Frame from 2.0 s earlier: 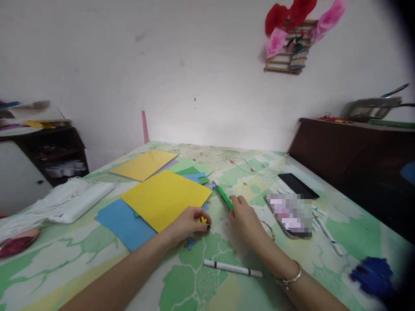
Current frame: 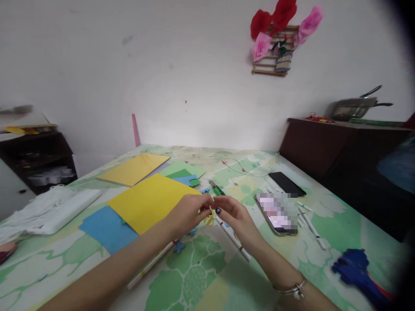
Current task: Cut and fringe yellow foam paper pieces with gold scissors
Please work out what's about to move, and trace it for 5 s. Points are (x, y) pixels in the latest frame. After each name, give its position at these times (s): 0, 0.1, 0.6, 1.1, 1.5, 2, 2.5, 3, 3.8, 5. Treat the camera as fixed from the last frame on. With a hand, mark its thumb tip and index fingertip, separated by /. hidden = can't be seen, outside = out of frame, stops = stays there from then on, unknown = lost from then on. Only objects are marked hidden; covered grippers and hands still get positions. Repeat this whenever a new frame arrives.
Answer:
thin yellow paper strip: (210, 219) (224, 219) (234, 217) (236, 207) (246, 197) (231, 203) (226, 205) (224, 204) (223, 206) (220, 205)
blue paper tube with black dots: hidden hidden hidden hidden (219, 177) (207, 240) (209, 233) (209, 235) (208, 236) (209, 240)
left hand: (211, 210)/(213, 211) (220, 205)/(221, 206) (226, 201)/(225, 201) unknown
right hand: (217, 210)/(214, 201) (224, 204)/(221, 200) (233, 203)/(232, 198) (236, 199)/(237, 194) (244, 197)/(244, 190) (234, 207)/(235, 198) (230, 207)/(234, 205) (228, 207)/(231, 205) (228, 207)/(228, 206) (229, 209)/(224, 208)

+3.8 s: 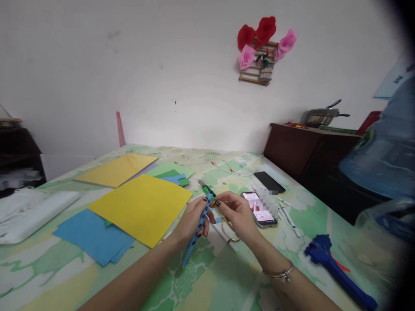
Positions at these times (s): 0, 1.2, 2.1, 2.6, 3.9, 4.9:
thin yellow paper strip: (213, 201) (210, 201) (207, 195) (207, 198) (197, 204) (198, 213)
blue paper tube with black dots: (198, 231) (199, 234) (189, 220) (188, 221) (210, 205) (208, 202)
left hand: (210, 198)/(213, 206) (209, 198)/(214, 215) (195, 186)/(200, 200) (197, 187)/(200, 196) (196, 186)/(198, 188) (191, 187)/(191, 192)
right hand: (216, 202)/(216, 201) (218, 204)/(214, 203) (213, 209)/(212, 204) (211, 207)/(209, 206) (196, 243)/(191, 207) (200, 230)/(192, 216)

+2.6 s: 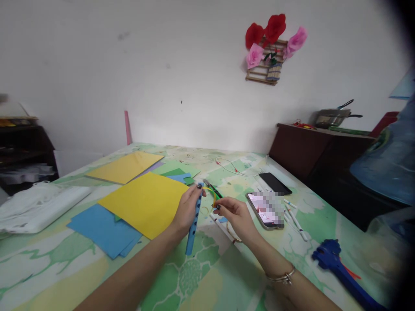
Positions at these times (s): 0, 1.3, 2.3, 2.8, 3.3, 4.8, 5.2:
thin yellow paper strip: (213, 197) (203, 203) (204, 212) (208, 213) (211, 200) (204, 193) (203, 195)
blue paper tube with black dots: (195, 219) (216, 205) (214, 201) (205, 197) (210, 206) (213, 208) (214, 214)
left hand: (203, 187)/(206, 196) (203, 186)/(204, 187) (198, 186)/(197, 191) (196, 187)/(199, 188) (199, 192)/(200, 195) (196, 190)/(203, 189) (199, 191)/(202, 194)
right hand: (217, 207)/(215, 205) (201, 241)/(197, 206) (205, 229)/(197, 214) (207, 225)/(204, 209) (223, 201)/(223, 198) (215, 213)/(214, 216) (220, 212)/(212, 205)

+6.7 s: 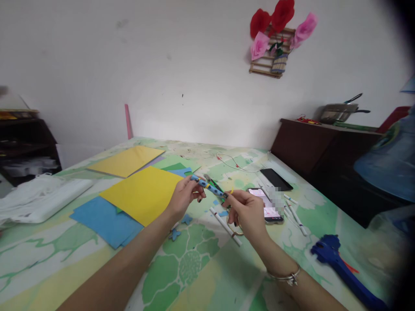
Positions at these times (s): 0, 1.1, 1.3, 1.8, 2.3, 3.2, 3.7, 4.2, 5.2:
blue paper tube with black dots: (211, 188) (213, 189) (214, 188) (220, 190) (225, 197) (213, 193) (212, 191) (209, 189) (211, 193)
left hand: (200, 181)/(204, 181) (198, 180)/(202, 181) (199, 181)/(203, 183) (200, 182)/(202, 185) (206, 187)/(208, 190) (199, 181)/(200, 183) (197, 180)/(199, 180) (195, 181)/(198, 180) (199, 187)/(200, 186)
right hand: (226, 194)/(224, 200) (221, 206)/(215, 204) (222, 201)/(215, 200) (212, 209)/(211, 204) (213, 208)/(208, 207) (227, 194)/(225, 194) (225, 194)/(223, 194) (223, 196)/(223, 198) (225, 197)/(225, 200)

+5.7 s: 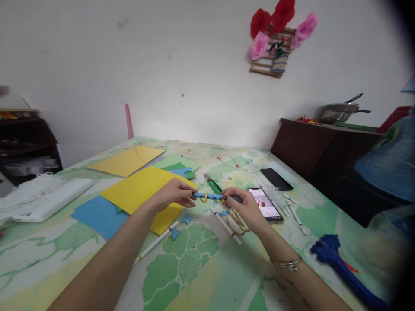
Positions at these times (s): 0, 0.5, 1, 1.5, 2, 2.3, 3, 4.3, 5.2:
thin yellow paper strip: (205, 198) (204, 193) (204, 197) (205, 196) (204, 195) (204, 196) (204, 196) (203, 194) (236, 187)
blue paper tube with black dots: (213, 197) (212, 194) (214, 201) (215, 200) (214, 200) (214, 199) (213, 198) (207, 197) (241, 190)
left hand: (196, 193)/(199, 194) (196, 186)/(197, 188) (196, 187)/(196, 187) (196, 186)/(196, 186) (194, 185)/(194, 184) (194, 185)/(194, 184) (194, 184)/(193, 184) (189, 180)/(186, 180) (222, 180)/(217, 181)
right hand: (225, 198)/(224, 199) (226, 194)/(224, 195) (222, 200)/(224, 202) (225, 201)/(227, 201) (225, 201)/(229, 201) (226, 201)/(229, 201) (227, 201)/(229, 201) (224, 208)/(222, 198) (259, 195)/(253, 183)

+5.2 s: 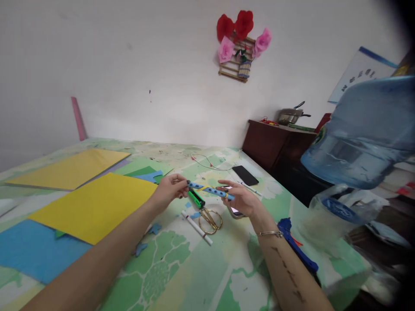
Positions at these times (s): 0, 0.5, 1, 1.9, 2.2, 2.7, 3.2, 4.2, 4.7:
thin yellow paper strip: (206, 187) (218, 184) (219, 181) (191, 191) (191, 191) (198, 191) (221, 204) (208, 197) (190, 203)
blue paper tube with black dots: (211, 190) (223, 186) (227, 184) (194, 193) (194, 195) (200, 194) (224, 205) (212, 193) (195, 199)
left hand: (191, 182)/(187, 184) (209, 175)/(204, 177) (209, 174)/(205, 175) (179, 175)/(176, 176) (179, 175)/(176, 175) (185, 175)/(183, 174) (206, 195)/(202, 196) (195, 187)/(190, 187) (174, 193)/(170, 193)
right hand: (227, 193)/(222, 182) (235, 184)/(230, 184) (239, 186)/(235, 180) (209, 205)/(206, 191) (207, 206)/(204, 193) (217, 203)/(212, 190) (239, 208)/(235, 189) (228, 197)/(228, 187) (207, 209)/(207, 199)

